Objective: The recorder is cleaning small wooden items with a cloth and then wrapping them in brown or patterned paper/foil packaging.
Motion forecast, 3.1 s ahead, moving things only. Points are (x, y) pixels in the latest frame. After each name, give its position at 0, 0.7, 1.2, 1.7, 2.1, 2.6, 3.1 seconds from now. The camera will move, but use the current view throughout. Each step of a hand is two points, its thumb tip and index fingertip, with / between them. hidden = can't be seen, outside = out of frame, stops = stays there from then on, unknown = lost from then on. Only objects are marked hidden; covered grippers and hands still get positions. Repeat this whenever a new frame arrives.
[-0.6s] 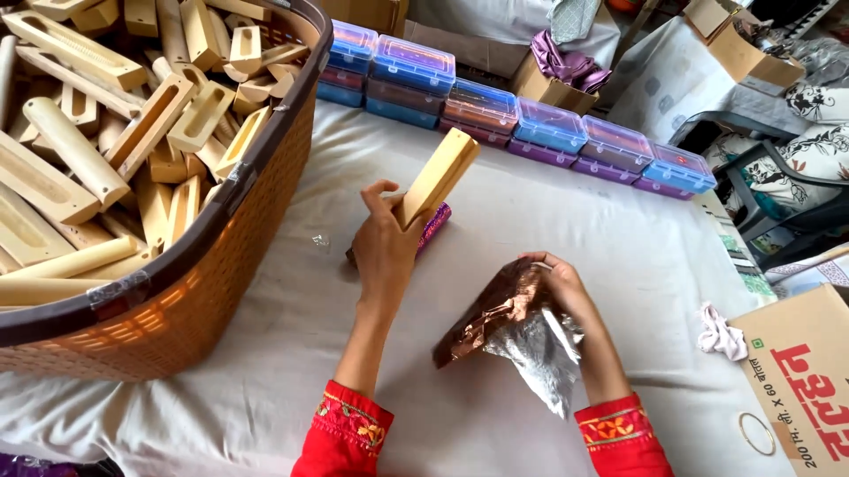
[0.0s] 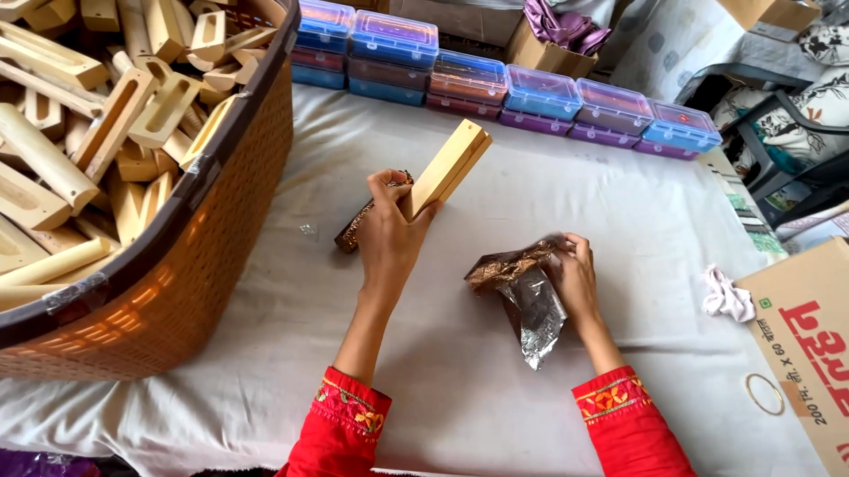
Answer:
pale wooden holder block: (444, 171) (516, 219) (542, 315) (518, 294) (520, 302) (508, 304) (491, 302)
brown foil wrapping sheet: (523, 291) (513, 307) (524, 288) (527, 274) (524, 276) (519, 282) (521, 292)
left hand: (438, 202)/(398, 180) (494, 248)/(461, 206) (520, 325)/(513, 283) (509, 306)/(503, 269) (498, 273)/(489, 274) (470, 269)/(471, 245) (457, 270)/(450, 257)
right hand: (550, 262)/(547, 249) (497, 287)/(518, 253) (543, 260)/(534, 259) (518, 319)/(519, 285) (529, 324)/(527, 291) (519, 325)/(519, 293) (507, 321)/(504, 320)

